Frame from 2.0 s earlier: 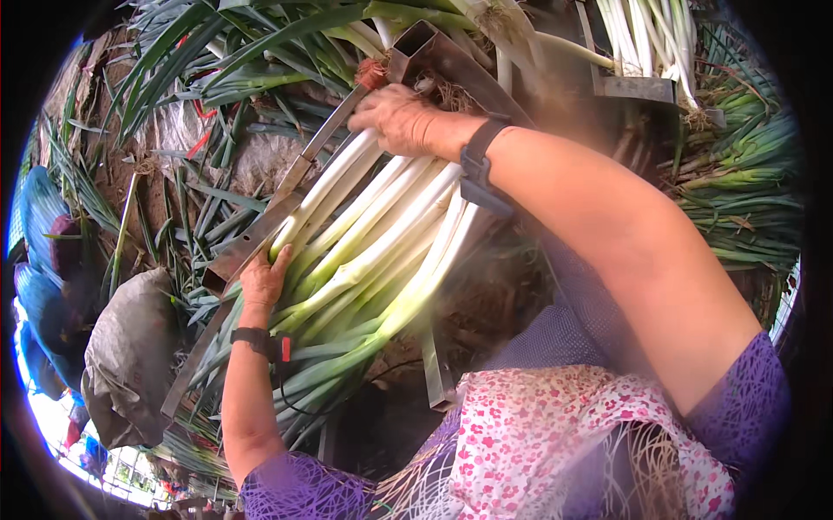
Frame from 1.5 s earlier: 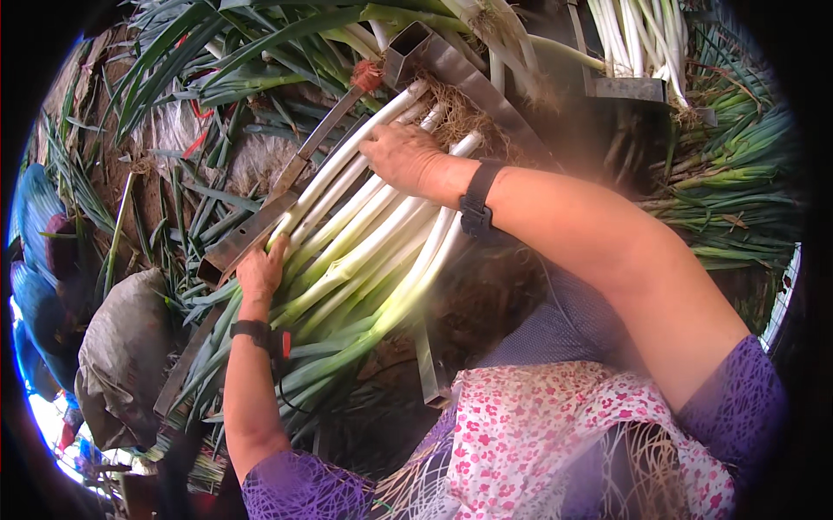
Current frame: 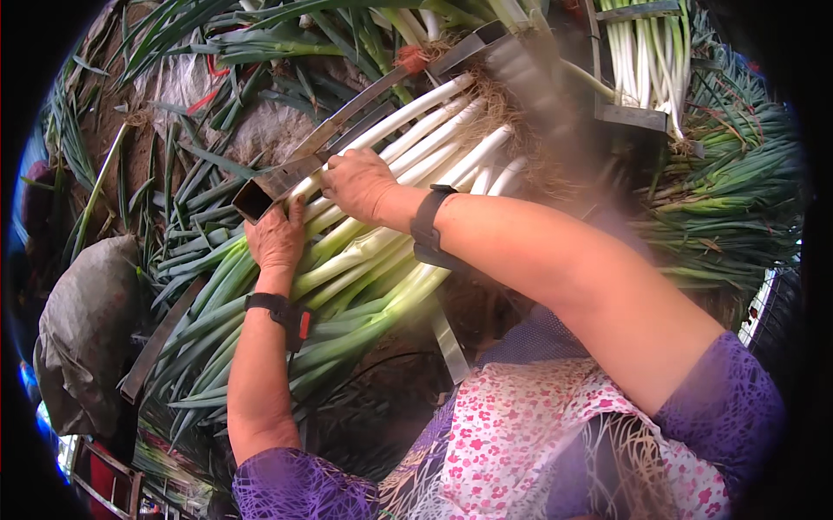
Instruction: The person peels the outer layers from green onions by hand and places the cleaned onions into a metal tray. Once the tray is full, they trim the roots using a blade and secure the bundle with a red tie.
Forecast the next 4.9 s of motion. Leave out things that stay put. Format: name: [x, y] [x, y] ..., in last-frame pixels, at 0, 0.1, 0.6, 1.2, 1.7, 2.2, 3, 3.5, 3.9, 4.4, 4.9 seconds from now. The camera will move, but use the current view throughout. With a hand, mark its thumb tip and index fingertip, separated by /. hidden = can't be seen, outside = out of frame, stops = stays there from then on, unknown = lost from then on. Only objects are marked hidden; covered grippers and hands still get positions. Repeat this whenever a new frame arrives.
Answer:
green onion with long white stalk: [312, 183] [321, 177] [324, 220] [324, 220] [324, 220] [324, 220] [324, 220] [289, 230] [284, 241] stops
left hand: [299, 197]/[282, 191] [302, 195]/[285, 188] [293, 200]/[283, 185] [300, 217]/[273, 180] [292, 237]/[263, 200] [286, 235]/[262, 206] [301, 245]/[277, 223] [223, 271]/[222, 271] [234, 301]/[220, 302] [206, 307]/[192, 327] [189, 345]/[201, 336]
right hand: [328, 188]/[331, 184] [341, 165]/[341, 163] [715, 201]/[714, 193] [556, 139]/[550, 79] [519, 86]/[519, 84] [502, 32]/[506, 8] [402, 162]/[391, 132] stops

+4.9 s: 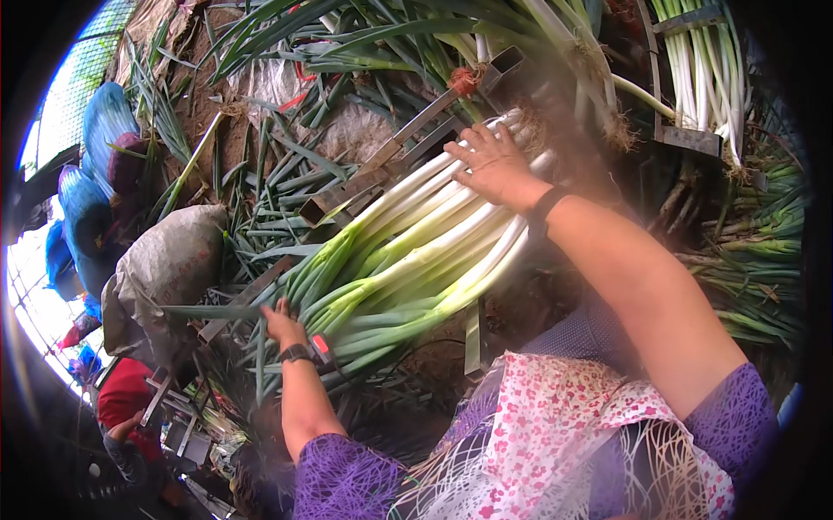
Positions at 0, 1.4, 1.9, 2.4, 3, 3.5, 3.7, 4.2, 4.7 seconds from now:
green onion with long white stalk: [351, 227] [381, 168] hidden hidden hidden hidden hidden hidden hidden
thick green onion: hidden hidden hidden hidden [672, 193] [712, 302] [707, 365] [741, 406] [752, 382]
left hand: [257, 307]/[269, 301] [346, 201]/[326, 189] [605, 212]/[618, 184] [752, 234]/[749, 231] [743, 273]/[739, 266] [721, 279]/[717, 275] [731, 327]/[723, 332] [762, 411]/[759, 400] [788, 385]/[788, 375]
right hand: [456, 173]/[449, 144] [723, 306]/[722, 292] [645, 324]/[654, 316] [628, 310]/[626, 311] [636, 206]/[640, 202] [682, 364]/[675, 366] [642, 456]/[639, 453] [727, 423]/[732, 399] [642, 393]/[644, 383]

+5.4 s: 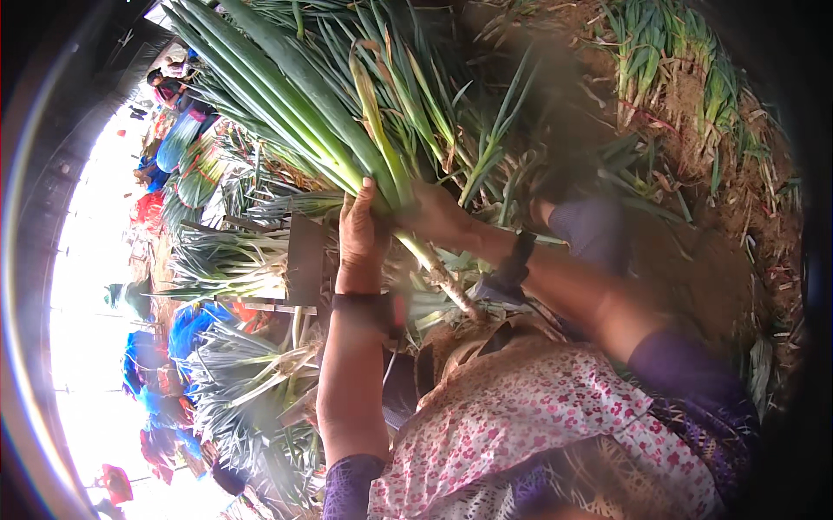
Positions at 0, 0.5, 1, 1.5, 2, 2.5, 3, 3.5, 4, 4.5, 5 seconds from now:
thick green onion: [388, 214] [406, 217] [281, 202] [174, 255] [295, 229] [299, 261] [304, 268] [274, 296] [224, 331] [262, 363] [309, 492]
left hand: [367, 179]/[379, 166] [384, 178]/[380, 172] [257, 166]/[254, 168] [147, 197]/[149, 195] [271, 197]/[259, 169] [247, 211]/[267, 205] [263, 234]/[272, 211] [203, 253]/[211, 252] [165, 318]/[173, 313] [208, 363]/[219, 335] outside/[292, 511]
right hand: [388, 221]/[384, 199] [418, 241]/[417, 226] [513, 300]/[514, 294] [535, 293]/[536, 288] [333, 250]/[326, 219] [354, 280]/[357, 270] [362, 287]/[367, 277] [460, 341]/[447, 315] [512, 296]/[491, 246] [440, 328]/[432, 321] [369, 368]/[335, 377]

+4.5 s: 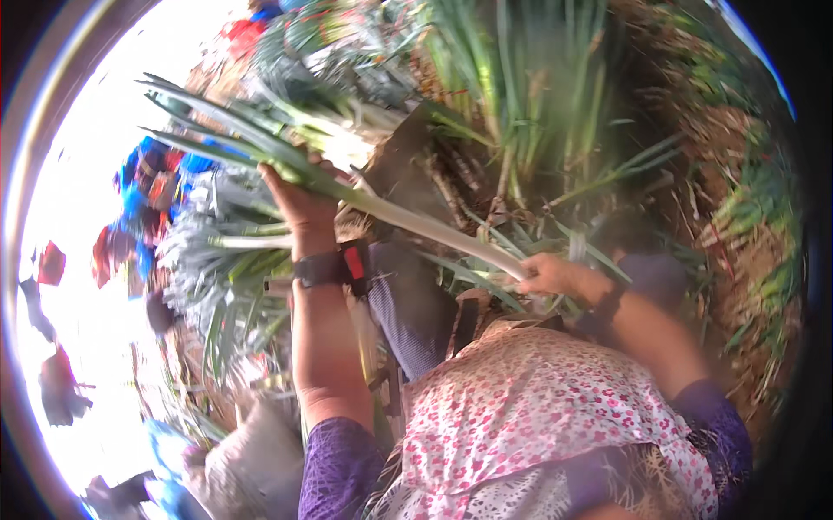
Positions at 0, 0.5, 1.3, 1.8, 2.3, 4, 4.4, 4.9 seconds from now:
thick green onion: [351, 198] [268, 374] [293, 381] [302, 377] [305, 373] [305, 365] stops
left hand: [268, 163]/[304, 142] [222, 399]/[228, 383] [283, 419]/[285, 414] [324, 393]/[314, 398] [325, 405]/[309, 396] [309, 397]/[297, 399] [364, 395]/[339, 379] [354, 395]/[334, 381]
right hand: [520, 286]/[512, 275] [429, 280]/[386, 267] [308, 308]/[309, 311] [305, 311]/[303, 316] [316, 313]/[319, 317] [497, 210]/[492, 198] [549, 282]/[547, 278] [556, 285]/[553, 281]

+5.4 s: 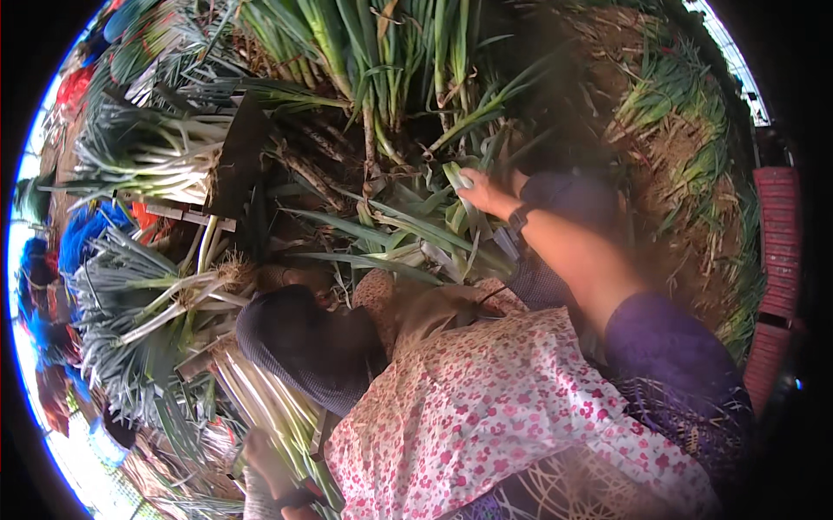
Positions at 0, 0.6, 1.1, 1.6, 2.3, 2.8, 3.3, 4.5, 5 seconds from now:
slender green onion with splayed leaves: [469, 121] [469, 121] [474, 107] [352, 129] [321, 139] [276, 166] [298, 165] [247, 182] [250, 161]
left hand: [261, 430]/[259, 422] [299, 156]/[311, 147] [299, 142]/[311, 135] [321, 131]/[331, 116] [307, 137]/[324, 125] [284, 133]/[302, 129] [249, 145]/[283, 118] [200, 145]/[216, 128] [246, 135]/[258, 138]
right hand: [459, 194]/[463, 176] [444, 147]/[444, 155] [450, 121]/[451, 126] [376, 168]/[369, 173] [358, 156]/[350, 152] [452, 198]/[449, 183] [324, 174]/[327, 174] [405, 211]/[375, 237] [461, 209]/[457, 169]

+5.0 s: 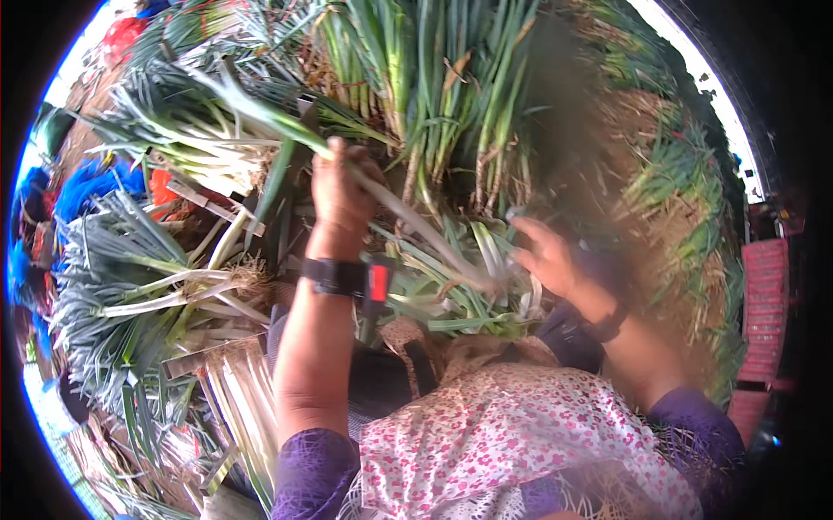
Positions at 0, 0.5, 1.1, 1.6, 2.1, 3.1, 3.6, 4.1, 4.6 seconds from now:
slender green onion with splayed leaves: [341, 162] outside [256, 111] [266, 113] hidden hidden hidden hidden hidden
thin green onion: hidden hidden hidden hidden hidden [499, 160] [526, 94] [442, 166] [343, 165]
left hand: [337, 136]/[343, 145] [352, 132]/[367, 130] [352, 149]/[363, 145] [378, 132]/[376, 129] [483, 226]/[479, 233] [488, 251]/[489, 241] [473, 198]/[473, 187] [431, 149]/[435, 140] [296, 113]/[307, 108]

